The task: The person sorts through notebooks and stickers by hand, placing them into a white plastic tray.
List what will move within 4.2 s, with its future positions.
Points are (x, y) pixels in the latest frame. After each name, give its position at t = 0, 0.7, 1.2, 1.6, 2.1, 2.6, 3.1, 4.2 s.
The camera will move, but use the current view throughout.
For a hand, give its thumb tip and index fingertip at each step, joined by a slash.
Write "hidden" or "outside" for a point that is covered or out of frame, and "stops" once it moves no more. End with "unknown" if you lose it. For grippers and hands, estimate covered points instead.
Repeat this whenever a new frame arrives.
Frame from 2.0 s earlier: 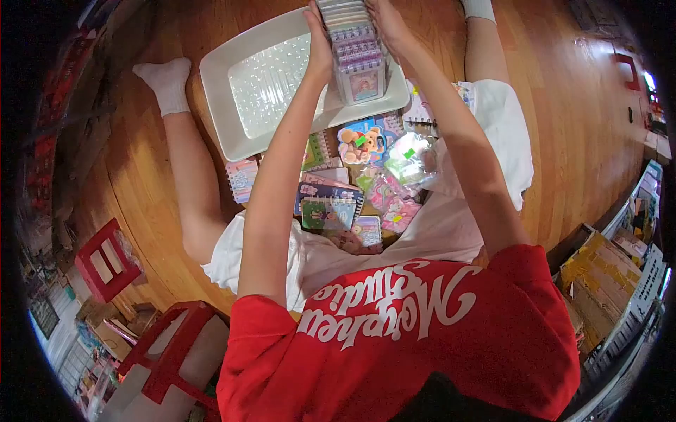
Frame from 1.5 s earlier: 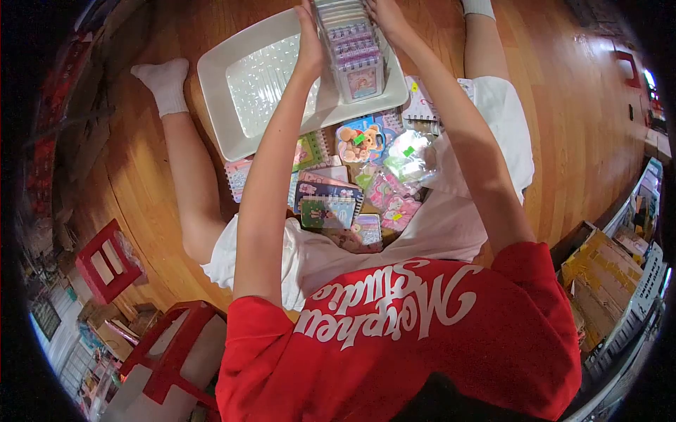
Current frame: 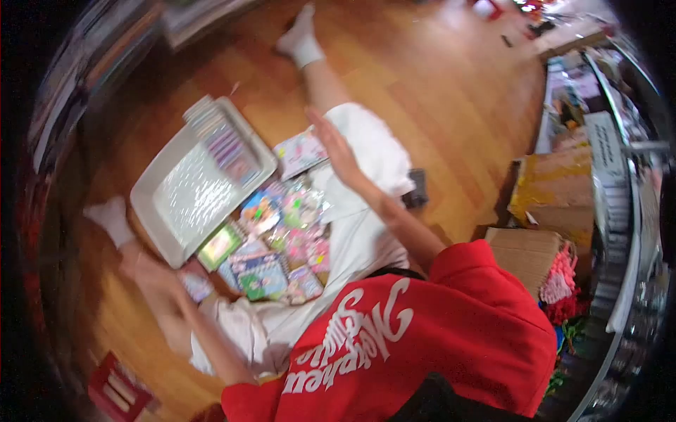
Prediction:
green princess notebook: (220, 245) (220, 245) (220, 245) (220, 245) (222, 241) (242, 201) (243, 163) (296, 190)
left hand: (151, 220)/(155, 208) (220, 265)/(205, 256) (215, 265)/(199, 260) (219, 264)/(204, 260) (207, 264)/(201, 259) (211, 262)/(209, 252) (209, 267)/(199, 260) (254, 299)/(248, 286)
right hand: (323, 129)/(313, 112) (261, 250)/(242, 240) (267, 248)/(248, 237) (263, 234)/(245, 227) (238, 243)/(243, 230) (258, 193)/(255, 177) (248, 151)/(236, 145) (296, 171)/(286, 153)

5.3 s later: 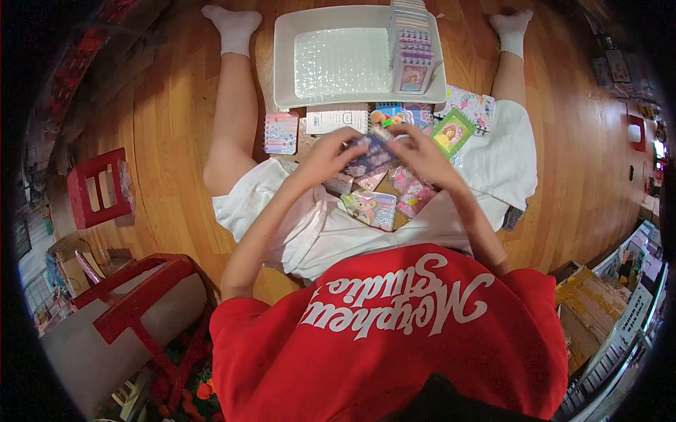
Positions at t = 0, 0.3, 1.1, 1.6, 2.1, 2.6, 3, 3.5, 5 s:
navy cartoon spiral notepad: (368, 154) (368, 152) (297, 16) (304, 16) (300, 22) (289, 35) stops
pink cartoon spiral notepad: (360, 154) (360, 154) (360, 154) (360, 154) (360, 154) (360, 154) (360, 154) (360, 154) (320, 123)
white-backed spiral notepad: (337, 119) (337, 119) (337, 119) (337, 119) (337, 119) (337, 119) (334, 122) (359, 122) hidden
left hand: (362, 153)/(363, 143) (359, 140)/(361, 136) (282, 68)/(268, 56) (285, 76)/(271, 58) (284, 78)/(268, 58) (282, 76)/(268, 51) (293, 70)/(282, 47) (347, 136)/(347, 116) (280, 117)/(293, 107)
right hand: (388, 154)/(389, 134) (395, 138)/(390, 124) (299, 4)/outside (310, 2)/outside (301, 1)/outside (361, 126)/(354, 107) (367, 137)/(352, 106) (371, 114)/(366, 111) (308, 102)/(310, 85)

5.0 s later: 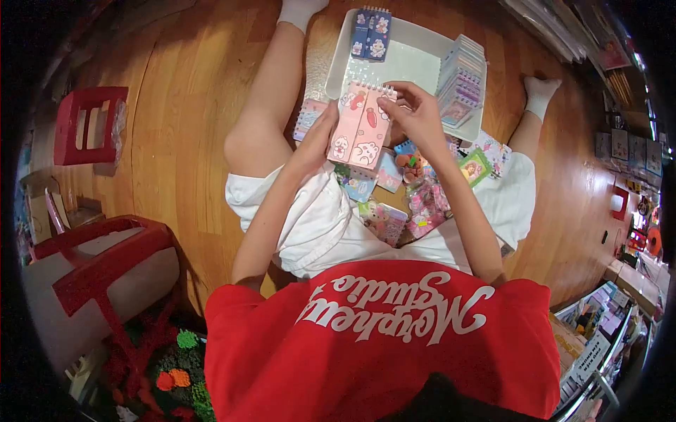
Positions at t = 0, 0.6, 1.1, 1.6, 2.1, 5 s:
pink cartoon spiral notepad: (360, 127) (358, 126) (387, 56) (370, 35) (371, 26) hidden
left hand: (342, 108)/(351, 103) (361, 120)/(359, 104) (356, 63)/(353, 65) (371, 56)/(374, 59) (371, 44)/(371, 41) unknown
right hand: (378, 105)/(381, 89) (375, 102)/(375, 87) (397, 38)/(393, 26) (380, 16)/(383, 5) (379, 16)/outside unknown

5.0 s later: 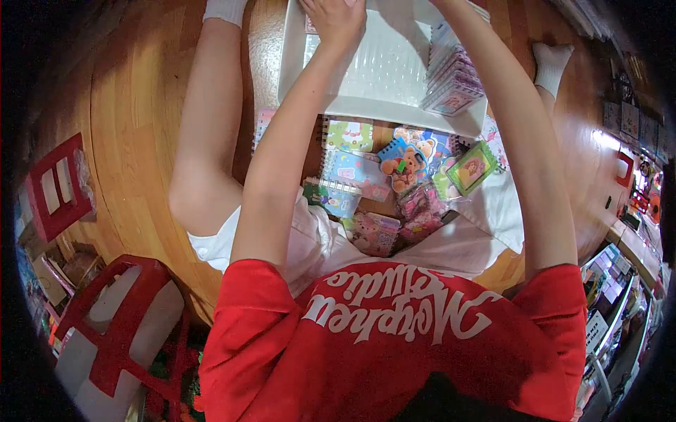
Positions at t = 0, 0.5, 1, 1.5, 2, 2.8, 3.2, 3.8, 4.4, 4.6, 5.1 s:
pink cartoon spiral notepad: hidden hidden (328, 9) outside outside outside outside outside outside outside (319, 8)

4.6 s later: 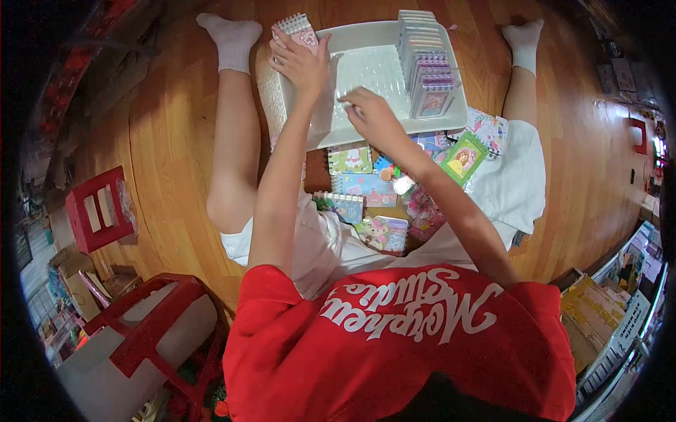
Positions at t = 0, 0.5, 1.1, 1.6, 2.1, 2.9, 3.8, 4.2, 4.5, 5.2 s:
pink cartoon spiral notepad: (299, 39) (302, 50) (308, 51) (308, 57) (309, 58) (306, 56) hidden hidden hidden hidden
green and blue rabbit notepad: (339, 207) (339, 207) (339, 207) (354, 180) (371, 178) (397, 176) stops
light blue spiral notepad: (365, 189) (365, 189) (365, 189) (365, 189) (365, 189) (338, 78) (306, 57) stops
left hand: (331, 37)/(272, 30) (293, 62)/(280, 43) (291, 53)/(279, 36) (290, 59)/(280, 43) (292, 58)/(280, 41) (294, 57)/(284, 38) (307, 70)/(282, 38) (309, 71)/(269, 39) (311, 66)/(262, 40) (307, 68)/(272, 34)
right hand: (348, 107)/(342, 102) (321, 102)/(319, 82) (342, 125)/(338, 110) (363, 181)/(367, 164) (399, 165)/(392, 142) (325, 87)/(350, 60) (306, 51)/(318, 38) (310, 54)/(312, 33) (314, 53)/(314, 36) (317, 71)/(322, 59)

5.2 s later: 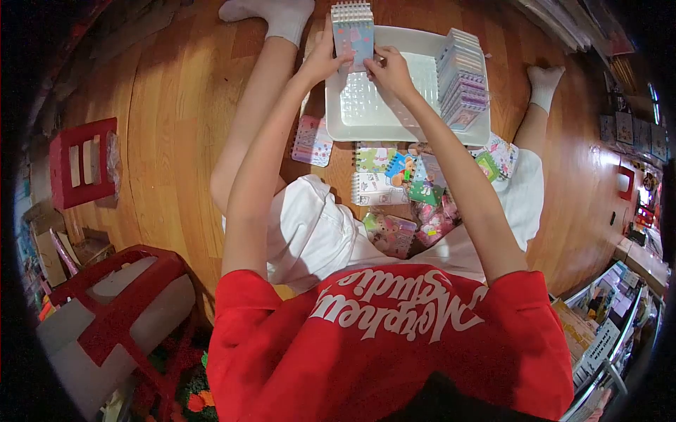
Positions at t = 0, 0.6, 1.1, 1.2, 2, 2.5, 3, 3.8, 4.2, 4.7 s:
white cartoon spiral notepad: (380, 189) (380, 189) (365, 189) (364, 189) (368, 203) (377, 54) (362, 51) (356, 48) (355, 44) (355, 43)
left hand: (353, 56)/(330, 12) (355, 56)/(329, 13) (352, 57)/(333, 16) (351, 55)/(336, 17) (351, 56)/(338, 20) (353, 55)/(337, 20) (361, 61)/(335, 25) (361, 59)/(331, 27) (361, 55)/(338, 23) (360, 52)/(345, 27)
right hand: (363, 62)/(370, 52) (376, 85)/(379, 70) (368, 207)/(368, 176) (369, 208)/(370, 177) (376, 210)/(373, 187) (387, 49)/(386, 46) (373, 44)/(374, 40) (365, 44)/(373, 42) (366, 44)/(365, 33) (443, 123)/(460, 87)

